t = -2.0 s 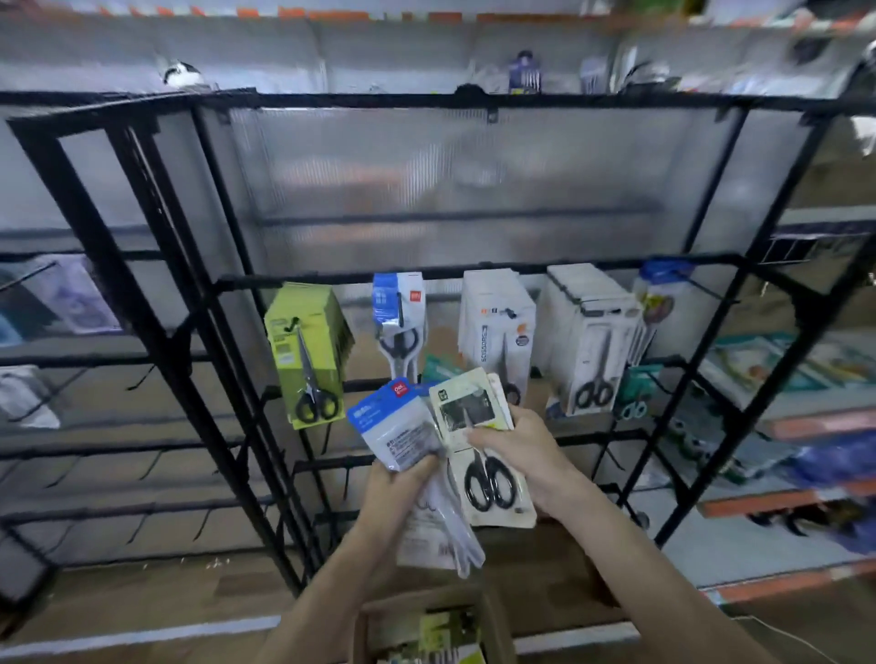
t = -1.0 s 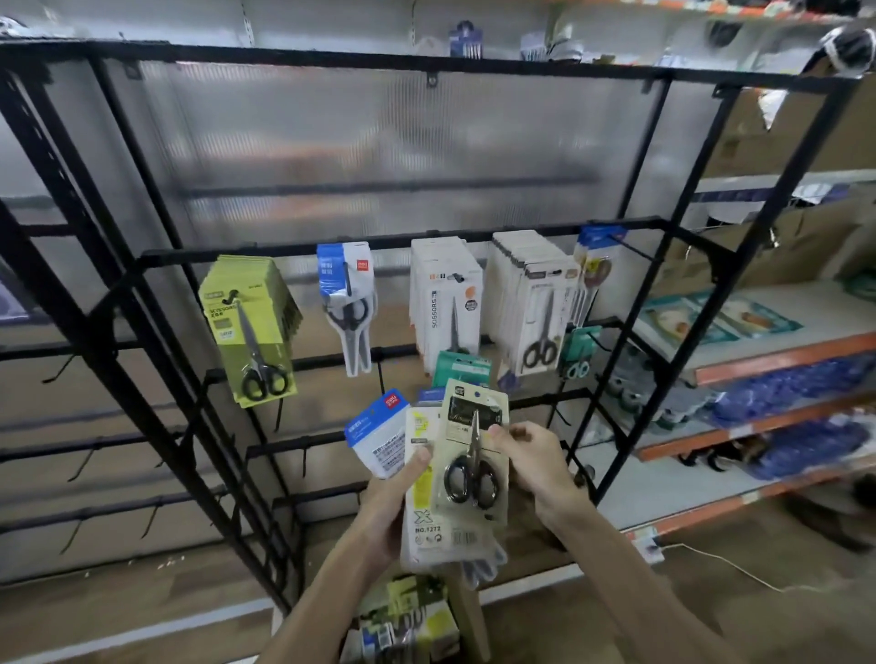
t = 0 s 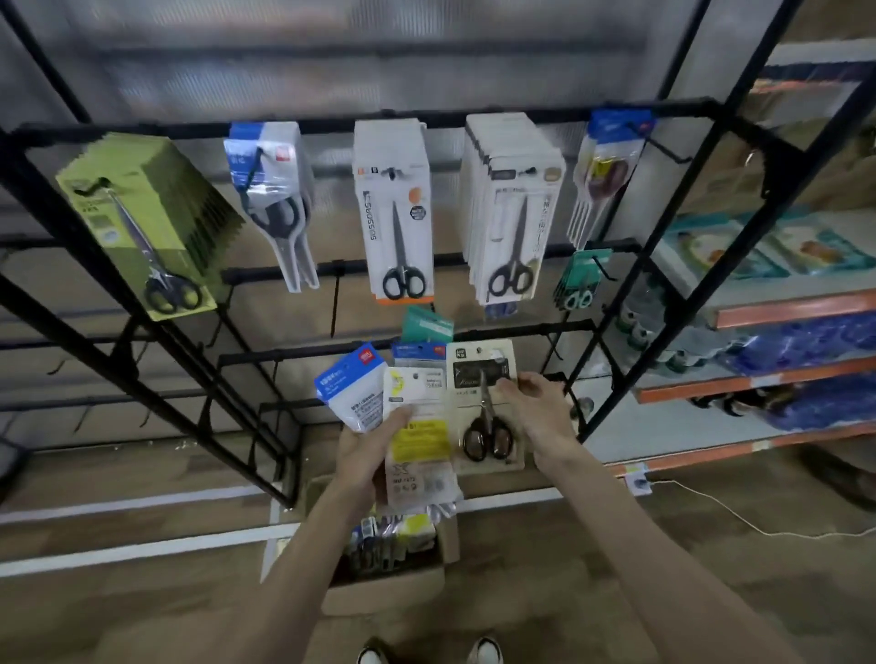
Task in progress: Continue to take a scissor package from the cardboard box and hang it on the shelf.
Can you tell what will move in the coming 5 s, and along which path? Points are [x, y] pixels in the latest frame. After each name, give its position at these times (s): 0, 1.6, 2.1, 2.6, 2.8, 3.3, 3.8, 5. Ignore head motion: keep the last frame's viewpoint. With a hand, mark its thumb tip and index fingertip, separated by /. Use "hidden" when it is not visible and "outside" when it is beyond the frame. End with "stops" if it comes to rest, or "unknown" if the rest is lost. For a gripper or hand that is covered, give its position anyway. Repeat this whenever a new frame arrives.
black scissors on cream card: [485, 407] hidden [423, 294] stops
small purple scissors on beige card: [419, 438] [393, 405] [421, 454] [461, 448] [476, 443] [452, 448] [450, 434] [339, 370]
red scissors in blue-topped pouch: [419, 356] [391, 349] [418, 398] [427, 427] [433, 435] [420, 405] [410, 426] [362, 451]
mint scissors on teal card: [427, 327] [391, 329] [418, 380] [438, 388] [435, 387] [442, 380] [418, 385] hidden
red scissors in blue-topped pouch: [360, 397] [345, 379] [376, 432] [401, 457] [399, 456] [398, 446] [387, 459] [325, 457]
blue scissors in white blister pack: hidden hidden hidden [415, 512] [415, 512] [416, 509] [403, 511] [326, 496]
left hand: [415, 415]/[405, 403] [385, 387]/[377, 381] [418, 437]/[412, 423] [413, 446]/[408, 445] [412, 447]/[401, 444] [413, 443]/[409, 440] [395, 454]/[400, 446] [338, 452]/[340, 445]

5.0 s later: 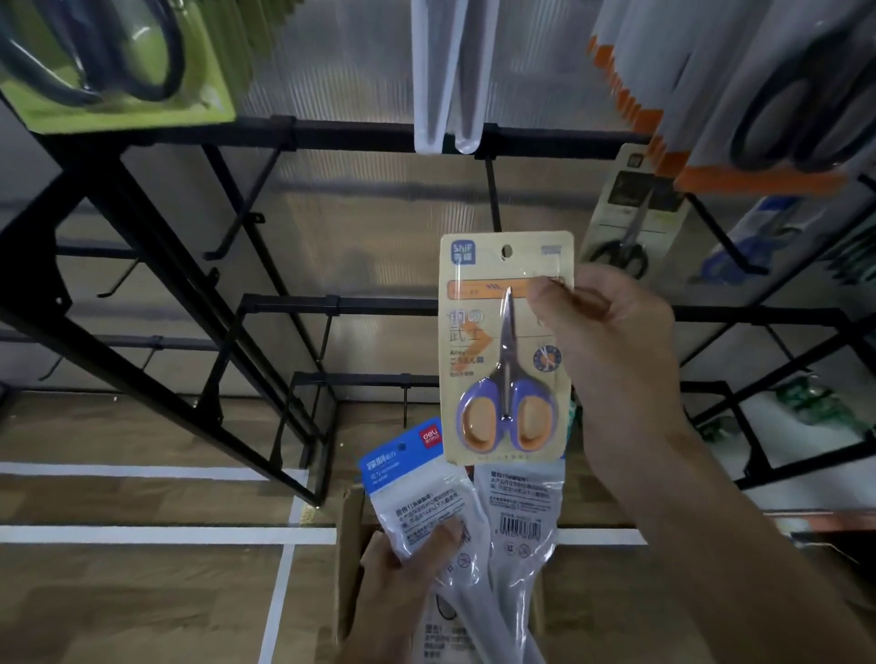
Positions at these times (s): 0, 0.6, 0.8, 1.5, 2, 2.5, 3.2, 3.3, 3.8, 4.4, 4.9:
small purple scissors on beige card: [506, 348] [504, 362] [491, 297] [484, 210] stops
red scissors in blue-topped pouch: [520, 527] [526, 531] [513, 497] [502, 438] [512, 417] [592, 413] outside hidden hidden hidden hidden
mint scissors on teal card: hidden hidden [538, 405] [516, 344] [523, 336] [489, 383] [705, 291] outside hidden hidden hidden
red scissors in blue-topped pouch: [438, 527] [447, 518] [441, 513] [431, 445] [444, 438] [418, 446] [453, 412] [493, 464] hidden hidden hidden
blue scissors in white blister pack: [445, 630] [450, 619] [450, 625] [433, 552] [451, 546] [442, 554] outside hidden hidden hidden hidden
left hand: [472, 526]/[462, 499] [476, 511]/[475, 494] [468, 505]/[467, 495] [460, 438]/[450, 433] [464, 431]/[462, 421] [449, 437]/[434, 428] [533, 429]/[521, 411] [624, 497]/[619, 465] unknown
right hand: [535, 282]/[530, 273] [530, 291]/[525, 288] [515, 243]/[517, 262] [498, 217]/[524, 232] [476, 431]/[530, 403] [573, 411]/[565, 391] unknown

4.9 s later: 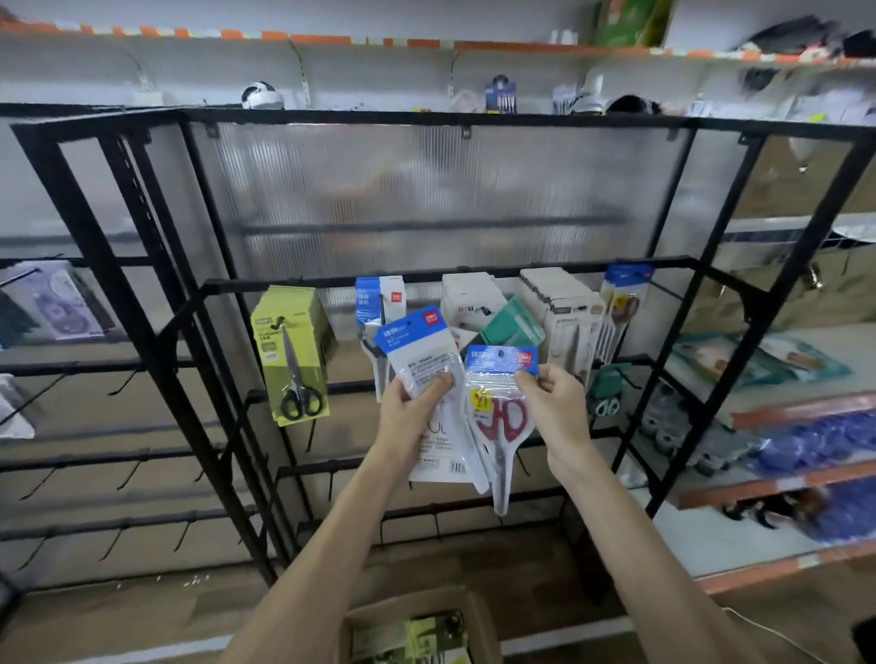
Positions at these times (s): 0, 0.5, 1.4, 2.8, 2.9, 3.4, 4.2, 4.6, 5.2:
red scissors in blue-topped pouch: [501, 411] [558, 431] [708, 373] [624, 305] stops
mint scissors on teal card: [511, 327] [572, 349] [668, 385] [648, 356] [656, 360] [703, 387] [545, 519] [597, 506] [683, 443]
red scissors in blue-topped pouch: [433, 378] [495, 398] [630, 411] [618, 373] [624, 380] [629, 425] [463, 523] [489, 520] [626, 438]
blue scissors in white blister pack: [438, 449] [502, 470] [650, 475] [629, 428] [639, 436] [648, 488] [464, 598] [492, 596] [628, 497]
left hand: [448, 381]/[445, 376] [513, 401]/[506, 395] [646, 409]/[635, 404] [632, 372]/[624, 365] [641, 376]/[628, 374] [645, 423]/[630, 422] [476, 515]/[473, 513] [506, 516]/[499, 511] [640, 436]/[635, 432]
right hand: [518, 370]/[517, 374] [586, 391]/[584, 394] [745, 328]/[739, 345] [669, 339]/[677, 359] [679, 360]/[679, 372] [721, 382]/[718, 383] [558, 504]/[551, 513] [608, 494]/[602, 509] [697, 431]/[692, 448]

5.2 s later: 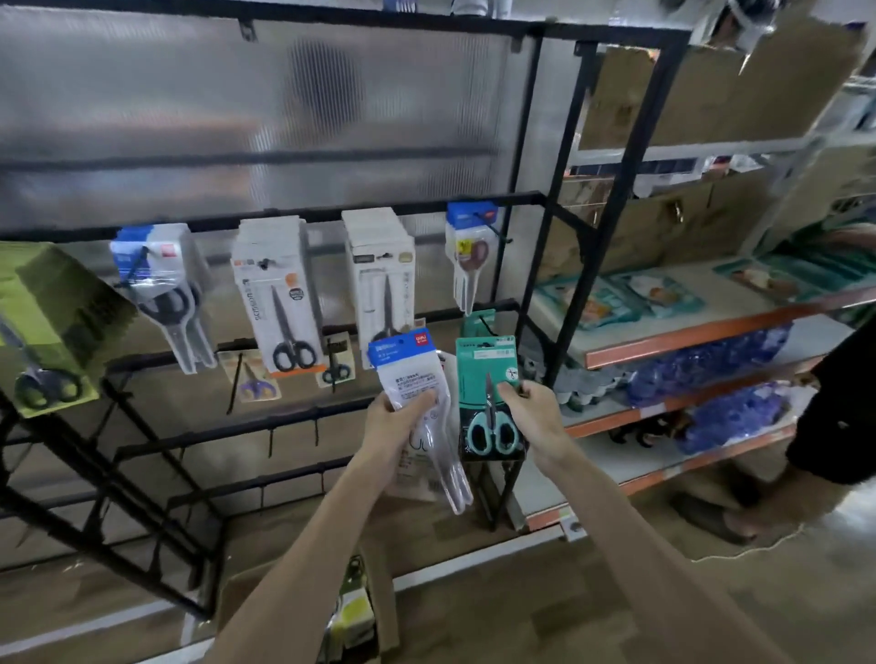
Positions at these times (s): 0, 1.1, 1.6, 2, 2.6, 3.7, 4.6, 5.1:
mint scissors on teal card: [490, 397] [504, 365] [487, 345] [480, 339] stops
red scissors in blue-topped pouch: hidden hidden hidden hidden [481, 375] [272, 446] [180, 424] [264, 396]
red scissors in blue-topped pouch: [420, 400] [467, 367] [463, 356] [468, 357] [432, 365] [192, 376] [114, 420] [186, 393]
blue scissors in white blister pack: [415, 463] [475, 411] [471, 402] [475, 404] [447, 436] [257, 516] [118, 502] [175, 471]
left hand: [435, 396]/[430, 393] [479, 366]/[475, 361] [475, 355]/[469, 351] [481, 352]/[472, 349] [468, 373]/[453, 373] [250, 422]/[245, 404] [136, 423]/[131, 412] [198, 402]/[200, 388]
right hand: [498, 385]/[496, 403] [511, 355]/[507, 361] [500, 338]/[495, 345] [495, 339]/[499, 339] [466, 356]/[469, 341] [219, 404]/[277, 370] [187, 392]/[185, 388] [278, 362]/[271, 364]

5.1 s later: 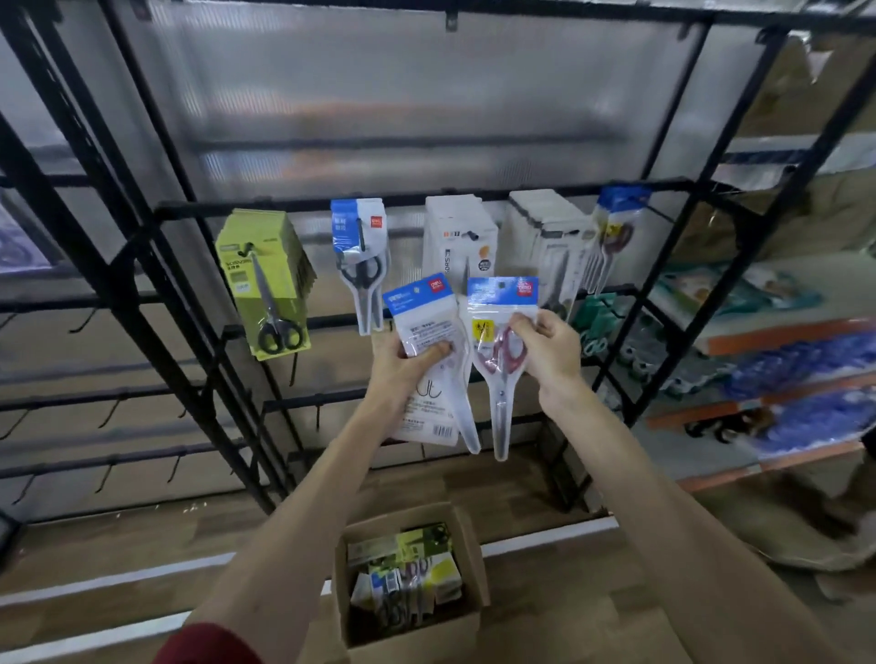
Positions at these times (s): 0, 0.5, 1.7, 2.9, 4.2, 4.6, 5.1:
red scissors in blue-topped pouch: [501, 348] [697, 309] [768, 235] [775, 235] [760, 193] stops
red scissors in blue-topped pouch: [433, 342] [577, 310] [599, 284] [607, 283] [604, 289] [621, 277] [652, 288]
blue scissors in white blister pack: [426, 407] [579, 360] [625, 325] [636, 323] [632, 331] [647, 335] [628, 315]
left hand: [447, 350]/[440, 339] [603, 316]/[591, 303] [631, 278]/[619, 268] [643, 278]/[629, 268] [634, 282]/[622, 269] [643, 294]/[641, 281] [635, 291]/[613, 281]
right hand: [513, 319]/[511, 320] [661, 296]/[657, 303] [703, 225]/[693, 231] [698, 224]/[690, 231] [655, 261]/[660, 262] [630, 269]/[643, 259] [679, 256]/[671, 258]

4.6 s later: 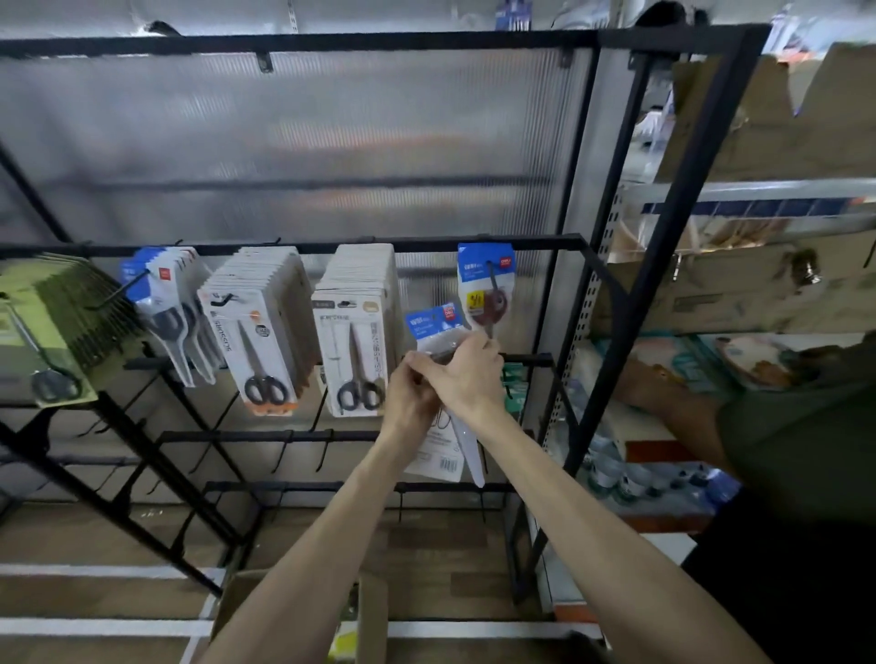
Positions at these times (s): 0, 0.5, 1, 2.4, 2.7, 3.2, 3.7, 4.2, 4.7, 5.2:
red scissors in blue-topped pouch: [445, 356] [479, 375] [502, 357] [486, 297] stops
blue scissors in white blister pack: [437, 441] [408, 411] [416, 405] [410, 390] [376, 416] [261, 489] [257, 536] [222, 514] [259, 519] [418, 501]
left hand: [442, 385]/[445, 368] [417, 383]/[402, 365] [421, 377]/[408, 358] [414, 368]/[408, 352] [386, 417]/[390, 388] [125, 478]/[140, 457] [101, 547]/[129, 524] [98, 514]/[124, 489] [148, 488]/[177, 457] [315, 493]/[329, 462]
right hand: [408, 355]/[459, 339] [489, 342]/[486, 343] [513, 305]/[503, 322] [439, 328]/[452, 348] [368, 356]/[378, 377] [276, 435]/[281, 434] [275, 480]/[272, 477] [242, 457]/[233, 468] [282, 471]/[276, 470] [433, 455]/[425, 473]

